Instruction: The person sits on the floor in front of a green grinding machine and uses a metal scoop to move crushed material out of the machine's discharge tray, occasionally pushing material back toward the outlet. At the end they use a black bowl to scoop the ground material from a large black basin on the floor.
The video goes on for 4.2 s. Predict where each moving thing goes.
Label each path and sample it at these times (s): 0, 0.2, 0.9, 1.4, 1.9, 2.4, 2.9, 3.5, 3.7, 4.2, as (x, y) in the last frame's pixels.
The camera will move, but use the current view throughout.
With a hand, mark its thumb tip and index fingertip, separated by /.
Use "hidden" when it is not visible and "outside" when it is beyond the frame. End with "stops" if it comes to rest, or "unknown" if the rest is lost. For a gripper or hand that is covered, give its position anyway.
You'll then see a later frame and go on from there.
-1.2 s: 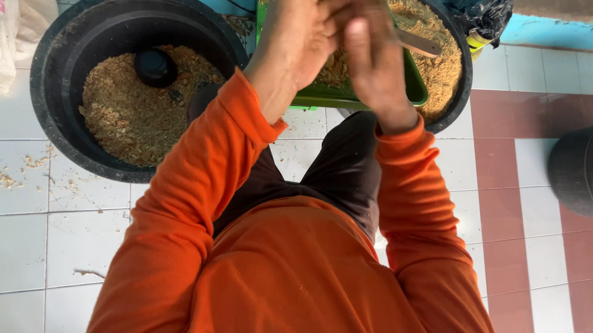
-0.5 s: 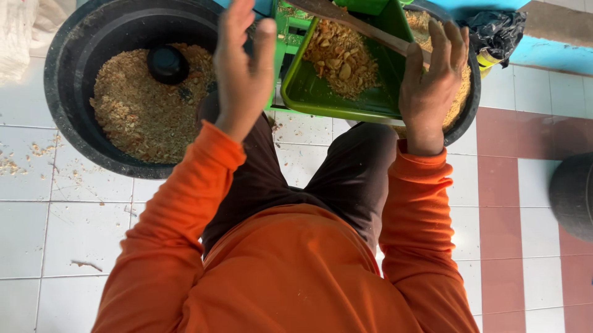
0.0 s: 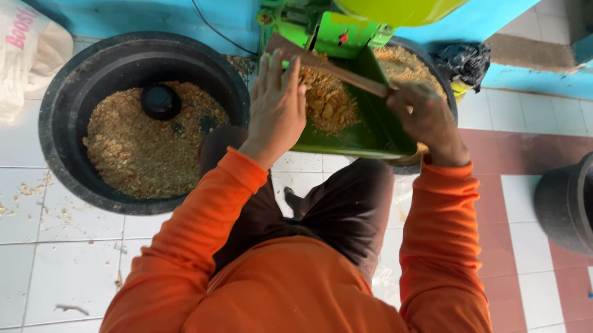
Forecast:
long wooden spatula: (338, 71) (355, 72) (380, 86) (372, 96) (395, 155) (397, 132) (367, 104) (376, 115) (370, 111) (341, 119)
left hand: (301, 86)/(294, 56) (293, 86)/(285, 61) (289, 88)/(282, 71) (293, 93)/(291, 79) (309, 102)/(303, 97) (301, 135)/(296, 118) (306, 145)/(299, 116) (290, 153)/(283, 115) (271, 153)/(261, 120) (128, 144)/(130, 140)
right hand: (388, 98)/(392, 97) (405, 114)/(406, 99) (387, 128)/(392, 113) (381, 126)/(379, 109) (417, 187)/(417, 166) (436, 183)/(440, 173) (393, 126)/(392, 120) (425, 152)/(423, 142) (415, 148)/(418, 136) (319, 198)/(320, 185)

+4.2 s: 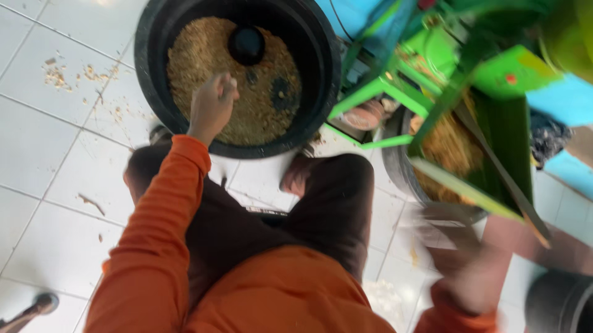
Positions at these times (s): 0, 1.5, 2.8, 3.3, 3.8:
small black bowl: (246, 44) (252, 48) (279, 68) (280, 56) (281, 48)
left hand: (234, 82)/(231, 77) (253, 96)/(240, 89) (271, 113)/(260, 101) (270, 107)/(258, 94) (265, 112)/(253, 99)
right hand: (428, 227)/(439, 217) (241, 61)/(252, 34) (284, 83)/(287, 50) (284, 69)/(286, 39) (270, 61)/(282, 31)

